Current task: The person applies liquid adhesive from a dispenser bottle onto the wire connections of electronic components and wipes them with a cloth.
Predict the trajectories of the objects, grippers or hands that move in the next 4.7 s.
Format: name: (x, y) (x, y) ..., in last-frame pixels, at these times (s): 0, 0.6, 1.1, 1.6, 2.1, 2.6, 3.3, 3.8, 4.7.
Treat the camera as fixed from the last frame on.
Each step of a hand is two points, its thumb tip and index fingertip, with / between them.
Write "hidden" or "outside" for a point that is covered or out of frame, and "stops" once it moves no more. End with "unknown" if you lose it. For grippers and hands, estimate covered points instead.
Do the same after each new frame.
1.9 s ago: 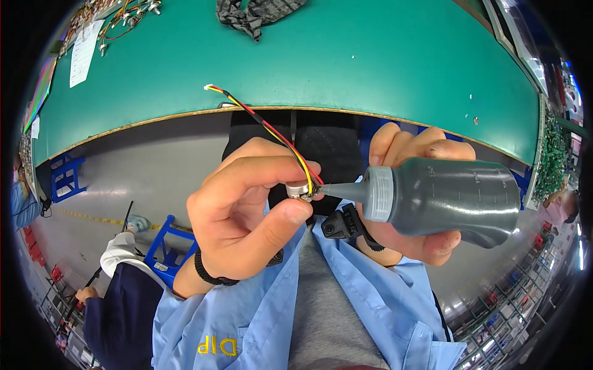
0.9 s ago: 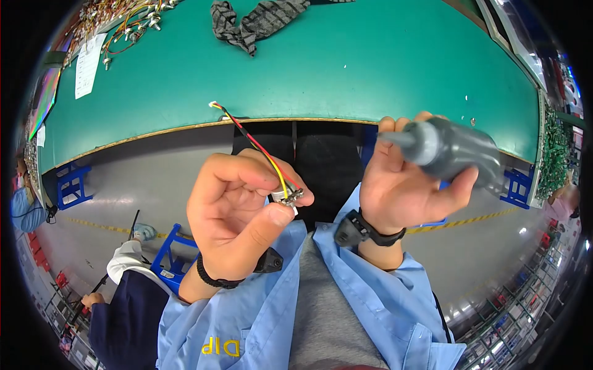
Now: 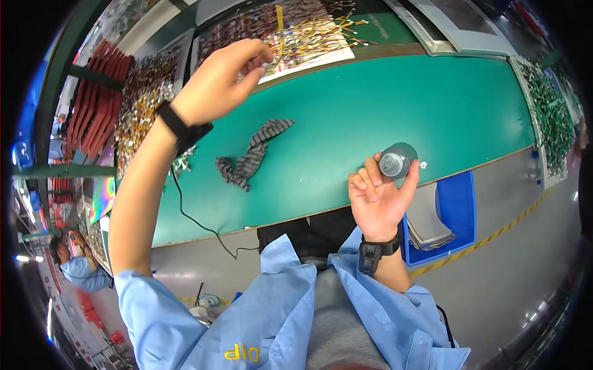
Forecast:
dark adhesive dispenser bottle: (397, 161) (431, 151) (430, 161) (353, 150) (333, 158) (318, 163) (267, 185) (257, 176) (258, 278)
potentiometer with colored wires: (276, 57) (310, 52) hidden hidden hidden hidden hidden hidden hidden
potentiometer with colored wires: hidden hidden hidden hidden (181, 167) (158, 205) (234, 220) (242, 226) (207, 245)
left hand: (259, 68)/(266, 58) (299, 57)/(307, 55) (288, 54)/(295, 48) (159, 184)/(157, 173) (185, 174)/(180, 169) (160, 215)/(158, 208) (223, 231)/(228, 218) (238, 237)/(241, 221) (213, 272)/(204, 262)
right hand: (417, 161)/(381, 157) (447, 157)/(420, 142) (445, 165)/(419, 152) (376, 143)/(337, 149) (359, 150)/(317, 156) (342, 154)/(305, 161) (304, 177)/(240, 183) (286, 175)/(238, 172) (278, 338)/(249, 249)

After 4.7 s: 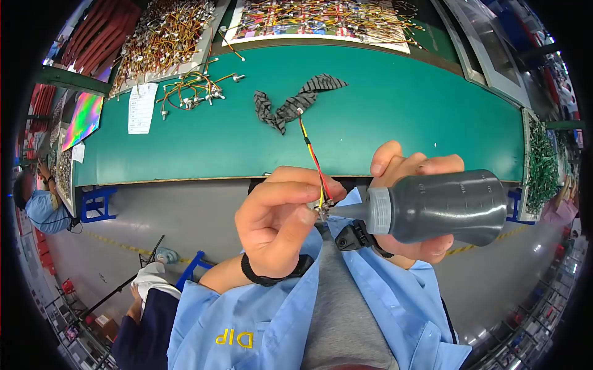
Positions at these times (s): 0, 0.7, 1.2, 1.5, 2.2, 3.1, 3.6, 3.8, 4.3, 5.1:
dark adhesive dispenser bottle: (435, 207) (431, 204) (429, 201) (431, 202) (433, 200) (444, 175) (414, 127) (418, 130) (469, 149) (476, 149)
potentiometer with colored wires: (317, 170) (314, 171) (313, 171) (315, 172) (315, 174) (312, 174) (293, 143) (329, 27) (389, 5) outside
left hand: (307, 211)/(312, 193) (310, 211)/(312, 194) (310, 213)/(311, 194) (308, 215)/(312, 197) (308, 216)/(311, 194) (301, 208)/(301, 187) (274, 165)/(276, 146) (304, 40)/(310, 27) outside/(387, 0) outside
right hand: (443, 272)/(429, 176) (439, 260)/(427, 172) (435, 252)/(426, 170) (439, 265)/(433, 171) (437, 253)/(431, 170) (464, 201)/(442, 141) (428, 129)/(404, 127) (432, 132)/(411, 130) (477, 155)/(465, 139) (484, 157)/(472, 139)

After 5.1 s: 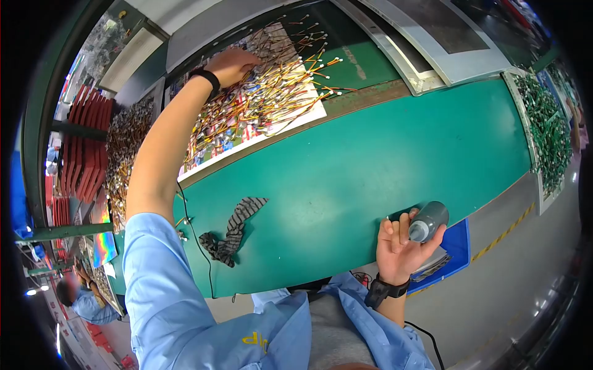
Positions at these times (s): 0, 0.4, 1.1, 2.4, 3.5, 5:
dark adhesive dispenser bottle: (428, 222) (379, 237) (333, 297) outside outside (246, 280)
potentiometer with colored wires and white tag: hidden hidden (178, 230) (232, 330) hidden (204, 248)
gray striped cloth: (233, 233) (233, 233) (233, 233) (233, 233) (233, 233) (239, 250)
left hand: (249, 64)/(255, 61) (151, 209)/(155, 199) (182, 234)/(176, 227) (242, 338)/(226, 351) unknown
right hand: (445, 224)/(417, 215) (402, 233)/(361, 236) (361, 294)/(313, 295) outside/(266, 366) outside/(274, 366) (254, 283)/(233, 270)

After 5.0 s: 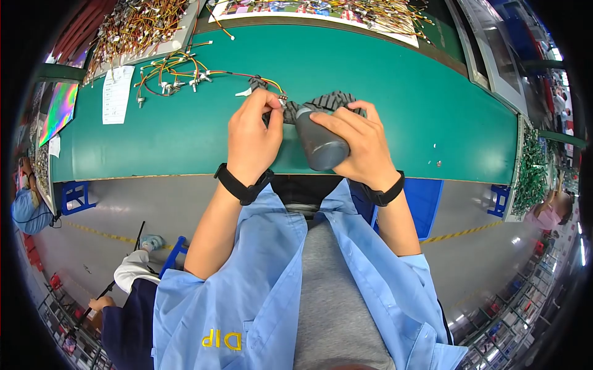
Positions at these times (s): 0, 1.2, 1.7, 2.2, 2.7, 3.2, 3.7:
dark adhesive dispenser bottle: (322, 139) (414, 147) (445, 203) (345, 87) (300, 102) (397, 111) (429, 169)
potentiometer with colored wires and white tag: (269, 82) (285, 107) (318, 159) (272, 108) (258, 102) (261, 106) (301, 151)
gray striped cloth: (320, 103) (317, 117) (317, 117) (298, 116) (264, 99) (303, 108) (303, 108)
left hand: (278, 107)/(276, 106) (282, 136)/(280, 135) (310, 196)/(307, 208) (274, 134)/(273, 132) (271, 138)/(274, 138) (269, 137)/(270, 138) (299, 188)/(294, 196)
right hand: (325, 148)/(317, 118) (442, 169)/(406, 137) (465, 233)/(464, 163) (321, 98)/(344, 80) (292, 117)/(315, 92) (368, 104)/(392, 92) (465, 185)/(438, 129)

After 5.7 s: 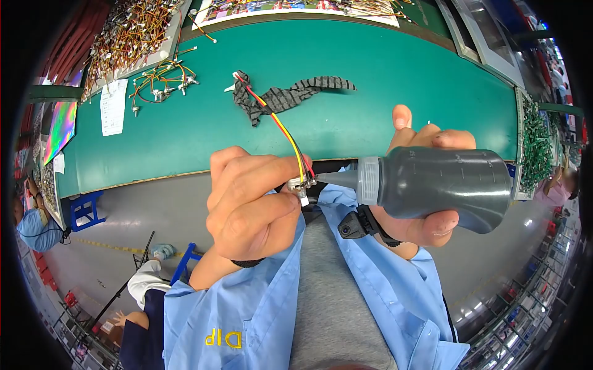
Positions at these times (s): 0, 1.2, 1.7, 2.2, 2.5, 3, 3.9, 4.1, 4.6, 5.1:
dark adhesive dispenser bottle: (434, 184) (443, 120) (457, 137) (455, 133) (455, 132) (451, 129) (422, 124) (427, 130) (438, 139) (454, 158)
potentiometer with colored wires and white tag: (292, 143) (358, 8) (369, 1) (359, 3) outside hidden hidden hidden hidden hidden
potentiometer with colored wires: hidden hidden hidden hidden hidden hidden (173, 72) (175, 74) (201, 55) (291, 99)
left hand: (296, 178)/(292, 195) (322, 17)/(340, 14) (348, 0)/(355, 1) (337, 3)/(341, 1) outside outside (191, 87)/(185, 76) (190, 90)/(187, 79) (191, 62)/(191, 50) (292, 148)/(291, 120)
right hand: (450, 237)/(449, 139) (458, 121)/(442, 120) (469, 145)/(456, 126) (467, 141)/(455, 123) (466, 141)/(454, 124) (464, 132)/(447, 117) (438, 127)/(422, 110) (440, 131)/(425, 116) (452, 140)/(439, 124) (488, 186)/(456, 107)

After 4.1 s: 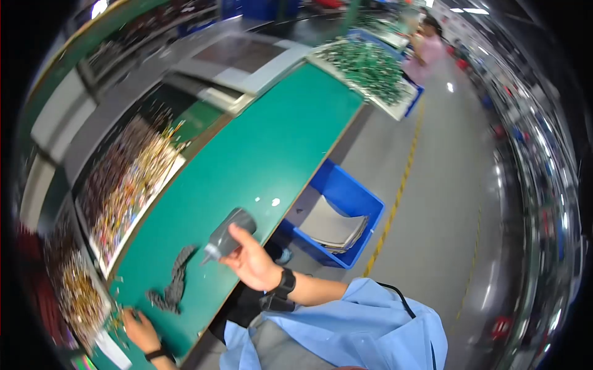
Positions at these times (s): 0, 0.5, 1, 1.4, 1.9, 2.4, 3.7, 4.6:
dark adhesive dispenser bottle: (231, 234) (236, 236) (208, 277) (171, 293) (201, 294) (219, 307) stops
potentiometer with colored wires: (122, 313) (121, 301) (154, 311) (159, 315) (165, 319) (174, 325) stops
left hand: (137, 315)/(130, 311) (121, 309)/(115, 301) (174, 329)/(162, 319) (197, 326)/(182, 315) (185, 335)/(168, 330) (198, 341)/(179, 336) stops
right hand: (237, 225)/(222, 227) (241, 226)/(228, 227) (228, 272)/(183, 254) (180, 285)/(156, 278) (239, 301)/(180, 282) (252, 333)/(201, 280) (247, 336)/(201, 282) (245, 333)/(206, 278)

